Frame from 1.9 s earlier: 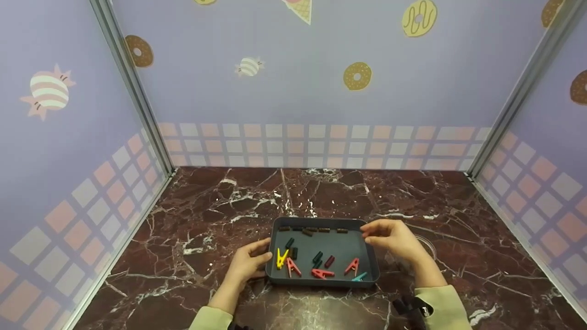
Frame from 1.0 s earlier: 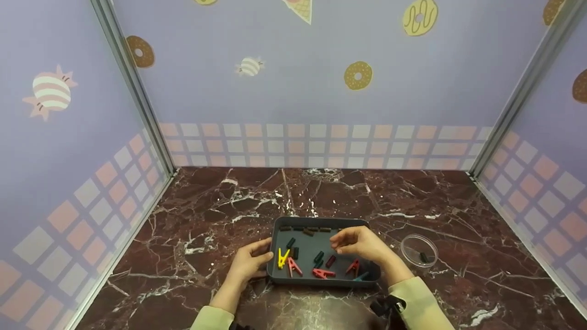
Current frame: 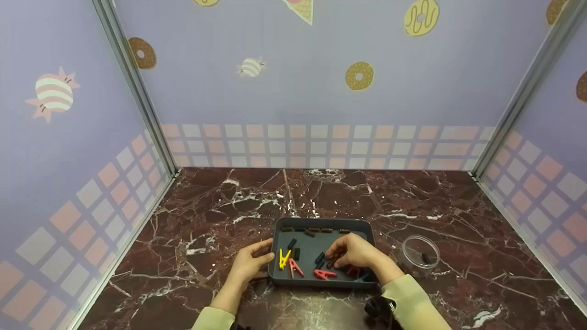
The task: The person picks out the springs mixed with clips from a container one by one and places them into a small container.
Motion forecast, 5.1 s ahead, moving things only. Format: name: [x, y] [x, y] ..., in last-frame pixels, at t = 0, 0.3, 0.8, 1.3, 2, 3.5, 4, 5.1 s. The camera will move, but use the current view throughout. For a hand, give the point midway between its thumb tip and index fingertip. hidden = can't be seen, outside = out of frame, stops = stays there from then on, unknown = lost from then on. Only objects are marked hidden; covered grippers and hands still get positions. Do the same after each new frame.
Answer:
red spring: [331, 262] [331, 262] [331, 262] [333, 258] [351, 247] [416, 244] hidden hidden
right hand: [328, 257] [328, 258] [327, 258] [330, 253] [347, 244] [410, 242] [408, 237] [365, 234]

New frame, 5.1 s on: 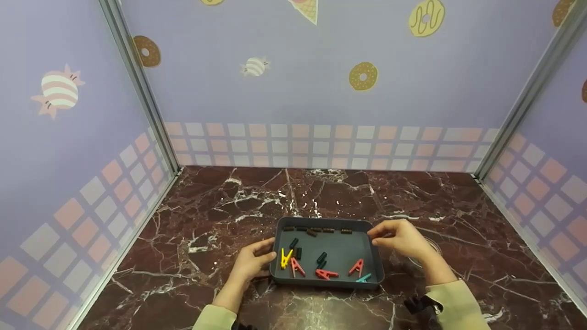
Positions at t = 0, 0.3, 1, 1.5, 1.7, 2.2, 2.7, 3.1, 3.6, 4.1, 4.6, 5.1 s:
dark green spring: [322, 257] [322, 257] [322, 257] [322, 257] [322, 257] [321, 257] [320, 257] [324, 252] [333, 246] [350, 245] [375, 242] [403, 240]
right hand: [367, 235] [354, 236] [327, 241] [320, 247] [319, 249] [319, 252] [319, 251] [321, 247] [331, 242] [349, 241] [373, 238] [401, 237]

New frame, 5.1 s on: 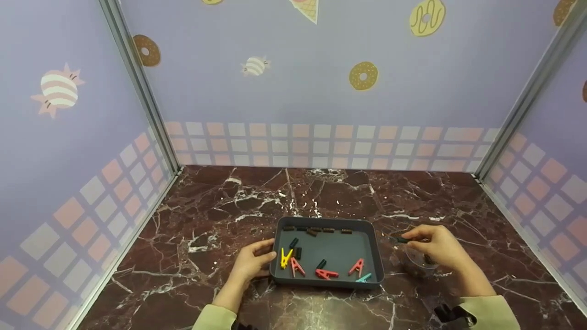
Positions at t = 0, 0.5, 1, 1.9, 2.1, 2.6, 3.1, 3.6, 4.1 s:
dark green spring: [403, 240] [420, 243] [421, 244] [424, 260] stops
right hand: [401, 237] [418, 241] [418, 243] [416, 246] [416, 244] [405, 237] [389, 235] [366, 239] [344, 243]

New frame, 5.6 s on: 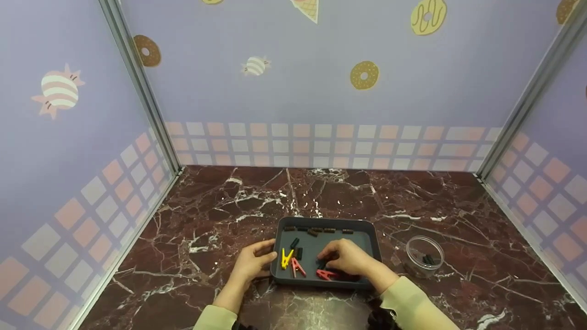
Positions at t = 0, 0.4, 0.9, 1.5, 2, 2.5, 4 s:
dark green spring: [322, 263] [321, 264] [322, 264] [330, 256] [344, 253] [363, 249] [420, 245]
right hand: [319, 258] [316, 261] [318, 261] [327, 252] [341, 250] [360, 245] [418, 245]

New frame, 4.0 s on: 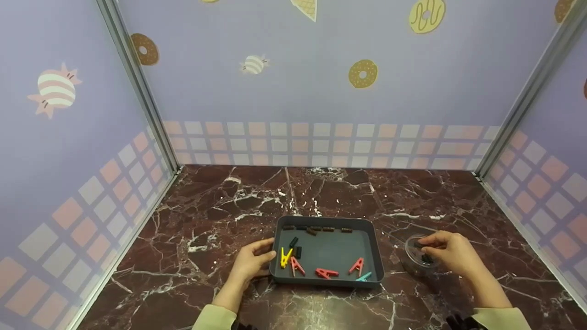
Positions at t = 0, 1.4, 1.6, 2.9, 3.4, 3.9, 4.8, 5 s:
right hand: [416, 243] [408, 237] [400, 236] [361, 226] [349, 225] [345, 227] [344, 229] [343, 231]

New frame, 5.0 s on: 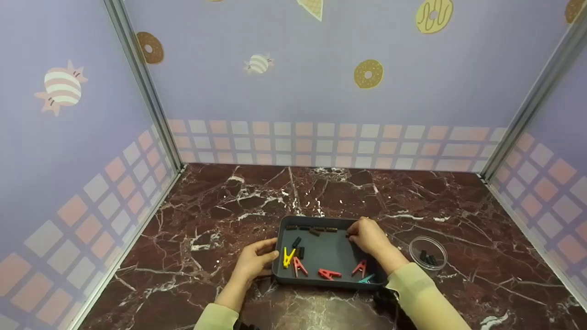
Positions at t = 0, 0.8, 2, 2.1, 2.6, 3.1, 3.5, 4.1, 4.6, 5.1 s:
brown spring: [349, 234] [348, 234] [356, 231] [360, 231] [380, 231] [404, 234] [424, 240] [424, 243] [425, 243] hidden
right hand: [346, 232] [344, 231] [351, 228] [355, 228] [375, 228] [399, 231] [417, 238] [418, 242] [418, 239] [409, 233]

